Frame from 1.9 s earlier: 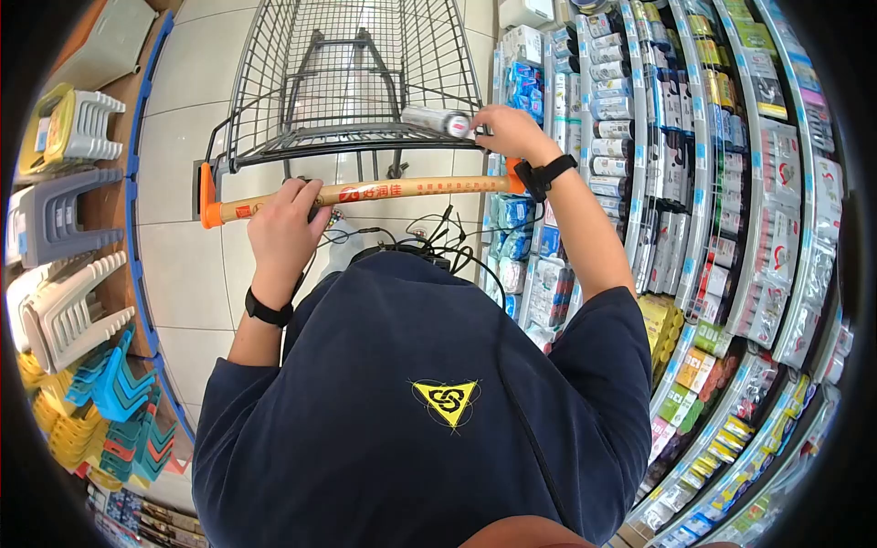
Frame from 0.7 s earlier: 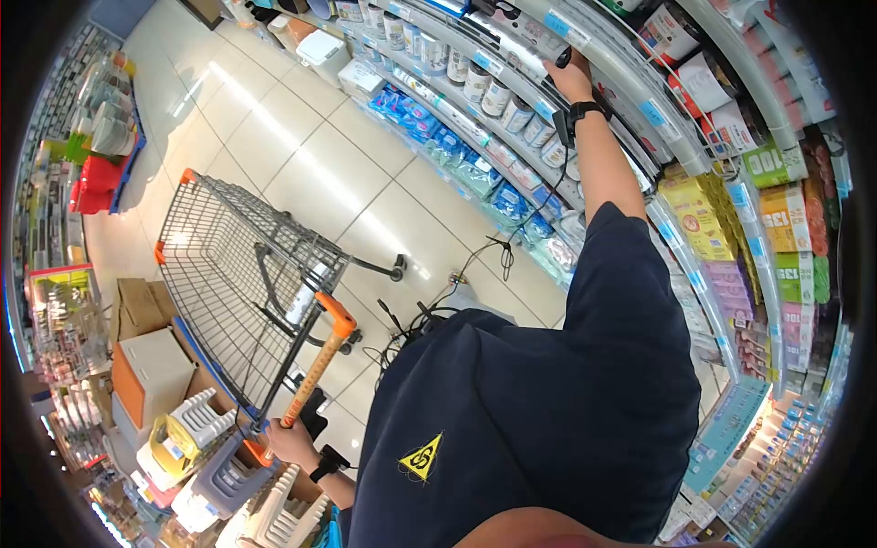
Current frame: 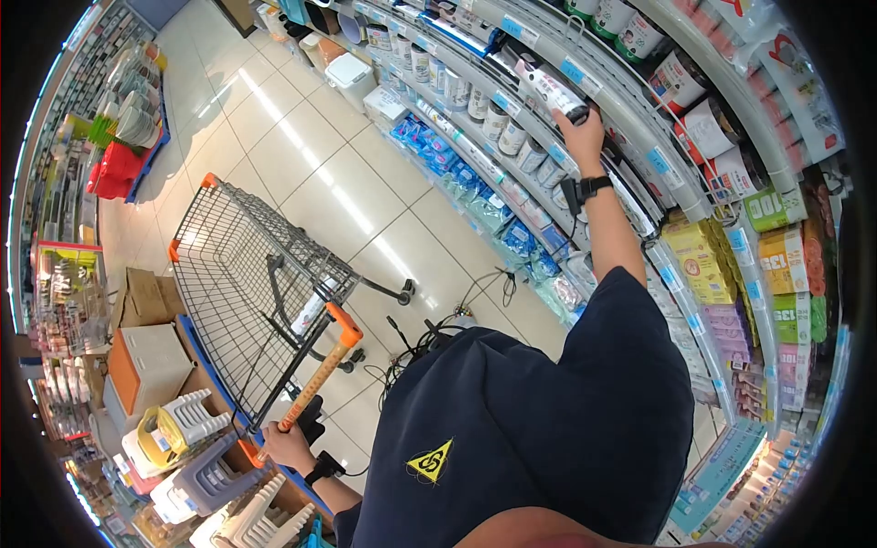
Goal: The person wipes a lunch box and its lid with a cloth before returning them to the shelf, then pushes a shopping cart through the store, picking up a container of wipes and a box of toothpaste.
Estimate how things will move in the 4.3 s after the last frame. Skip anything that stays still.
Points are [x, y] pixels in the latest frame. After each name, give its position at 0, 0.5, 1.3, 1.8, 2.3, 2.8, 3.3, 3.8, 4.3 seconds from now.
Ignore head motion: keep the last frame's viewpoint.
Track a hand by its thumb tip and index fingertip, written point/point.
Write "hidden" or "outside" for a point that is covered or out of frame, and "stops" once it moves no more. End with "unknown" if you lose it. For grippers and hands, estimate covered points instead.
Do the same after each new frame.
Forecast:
shopping cart with orange handle: [260, 290] [250, 330] [237, 348] [259, 320] [257, 305] [259, 293] [255, 288] [248, 300] [238, 344]
black roll with white label: [551, 90] [339, 226] [313, 318] stops
black roll with white label: hidden hidden hidden hidden [550, 82] [546, 94] [539, 78] [508, 100] [278, 292]
right hand: [556, 113]/[584, 97] [351, 245]/[349, 214] [293, 331]/[284, 316] [511, 163]/[516, 159] [559, 121]/[577, 109] [552, 102]/[562, 109] [556, 100]/[577, 94] [555, 127]/[545, 124] [296, 275]/[300, 244]

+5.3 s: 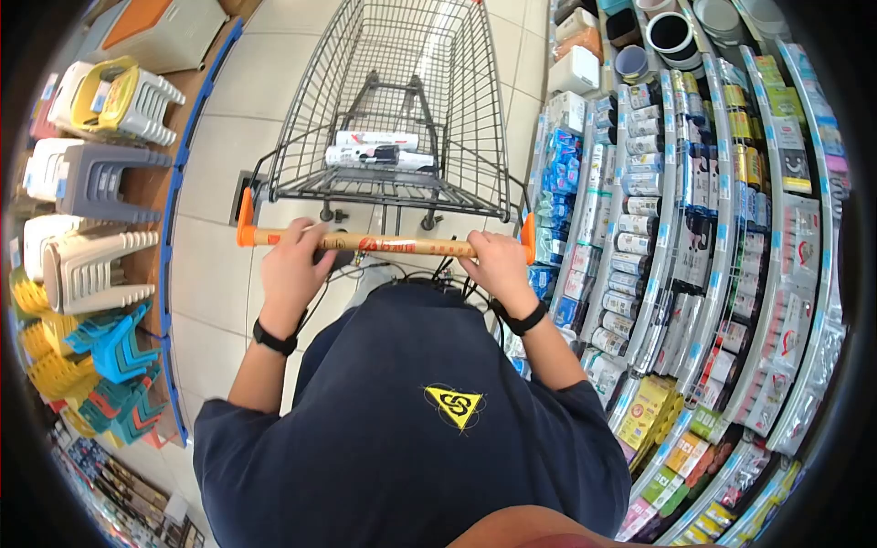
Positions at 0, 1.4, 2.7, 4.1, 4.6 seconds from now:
shopping cart with orange handle: [397, 116] [379, 299] [301, 522] outside outside
left hand: [331, 253]/[321, 229] [260, 324]/[243, 313] [217, 481]/[211, 477] [234, 512]/[235, 513] [304, 544]/[307, 546]
right hand: [464, 260]/[474, 245] [416, 364]/[422, 359] [295, 525]/[301, 525] [252, 540]/[254, 542] outside

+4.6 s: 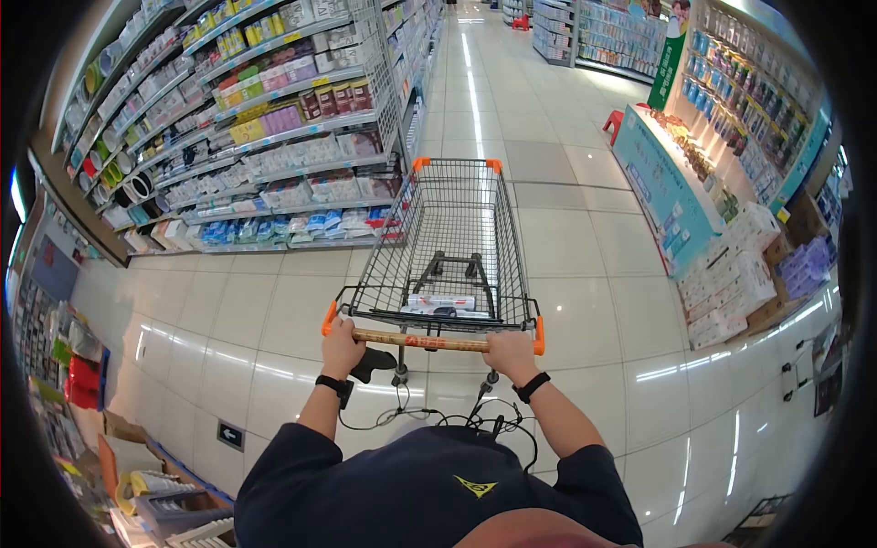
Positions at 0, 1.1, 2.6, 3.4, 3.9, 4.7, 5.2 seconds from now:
shopping cart with orange handle: [445, 253] [510, 100] [504, 40] [490, 26] [486, 22] [477, 22] [475, 22]
left hand: [360, 338]/[351, 330] [492, 126]/[485, 121] [494, 51]/[491, 48] [485, 35]/[481, 33] [478, 28]/[475, 26] [429, 19]/[425, 18] [409, 24]/[405, 21]
right hand: [487, 351]/[493, 346] [557, 132]/[562, 130] [532, 56]/[534, 55] [515, 38]/[517, 38] [505, 31]/[508, 30] [492, 25]/[496, 25] [490, 25]/[494, 25]

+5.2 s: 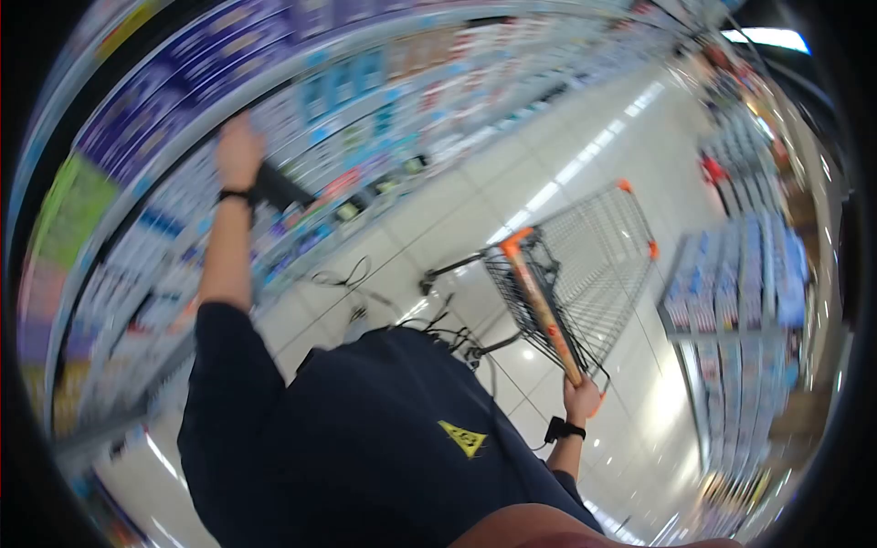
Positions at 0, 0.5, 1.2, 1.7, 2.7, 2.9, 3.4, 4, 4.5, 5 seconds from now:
shopping cart with orange handle: [575, 281] [577, 274] [590, 285] [584, 300] [568, 303] [564, 301] [552, 280] [548, 272] [577, 265] [580, 298]
lavender toothpaste box: [267, 121] [269, 114] [533, 266] [563, 282] hidden hidden hidden hidden [510, 277] [510, 277]
lavender toothpaste box: [184, 173] [184, 173] [184, 173] [184, 173] [184, 173] [184, 173] [186, 176] [188, 174] [242, 198] [552, 255]
left hand: [257, 133]/[243, 112] [251, 133]/[243, 110] [535, 271]/[550, 251] [566, 288]/[575, 271] [228, 210]/[204, 194] [200, 198]/[165, 178] [185, 193]/[161, 184] [183, 191]/[161, 184] [219, 218]/[200, 195] [542, 263]/[548, 231]
right hand: [568, 374]/[576, 381] [567, 374]/[575, 381] [568, 376]/[576, 385] [562, 385]/[571, 394] [557, 387]/[568, 396] [554, 386]/[565, 397] [540, 375]/[549, 388] [538, 371]/[548, 381] [545, 376]/[555, 388] [549, 386]/[558, 396]

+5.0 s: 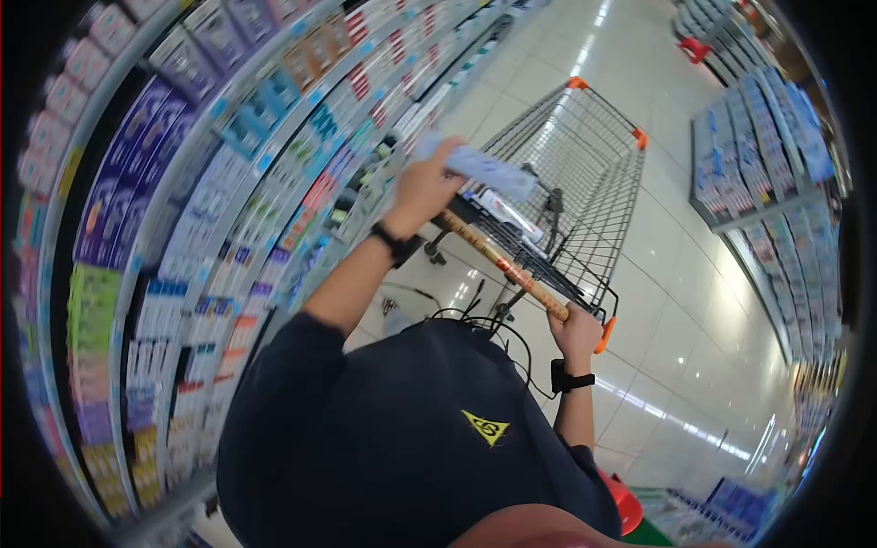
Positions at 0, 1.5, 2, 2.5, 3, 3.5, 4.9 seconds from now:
shopping cart with orange handle: [551, 203] [574, 56] [598, 24] [623, 12] [639, 2] [659, 7] [692, 14]
lavender toothpaste box: [480, 167] [684, 154] stops
left hand: [465, 179]/[459, 145] [521, 83]/[501, 73] [565, 39]/[549, 33] [580, 11]/[573, 6] outside outside [675, 7]/[671, 5]
right hand: [551, 310]/[567, 318] [597, 141]/[607, 146] [623, 86]/[631, 91] [633, 50]/[638, 54] [650, 32]/[654, 36] [666, 29]/[668, 31] [695, 30]/[697, 32]

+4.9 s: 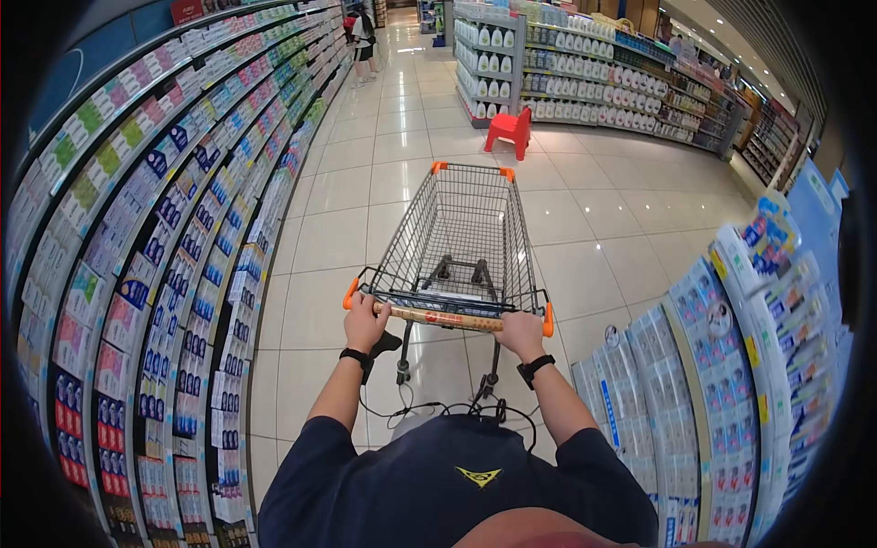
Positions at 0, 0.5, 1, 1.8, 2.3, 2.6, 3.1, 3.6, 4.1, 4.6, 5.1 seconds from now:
shopping cart with orange handle: [459, 247] [495, 170] [515, 133] [564, 110] [579, 101] [587, 97] [606, 93] [618, 91] [628, 92] [639, 92] [650, 94]
left hand: [389, 305]/[374, 305] [441, 208]/[429, 207] [476, 153]/[466, 152] [529, 115]/[522, 114] [551, 103]/[546, 102] [561, 99]/[556, 98] [575, 89]/[573, 84] [601, 88]/[601, 87] [610, 91]/[610, 92] [618, 86]/[618, 85] [631, 89]/[631, 88]
right hand: [497, 331]/[505, 326] [522, 235]/[531, 235] [536, 187]/[545, 188] [570, 144]/[577, 146] [585, 129]/[591, 132] [591, 123]/[596, 126] [602, 117]/[606, 119] [611, 110]/[614, 112] [622, 107]/[626, 109] [633, 106]/[637, 108] [647, 107]/[650, 109]

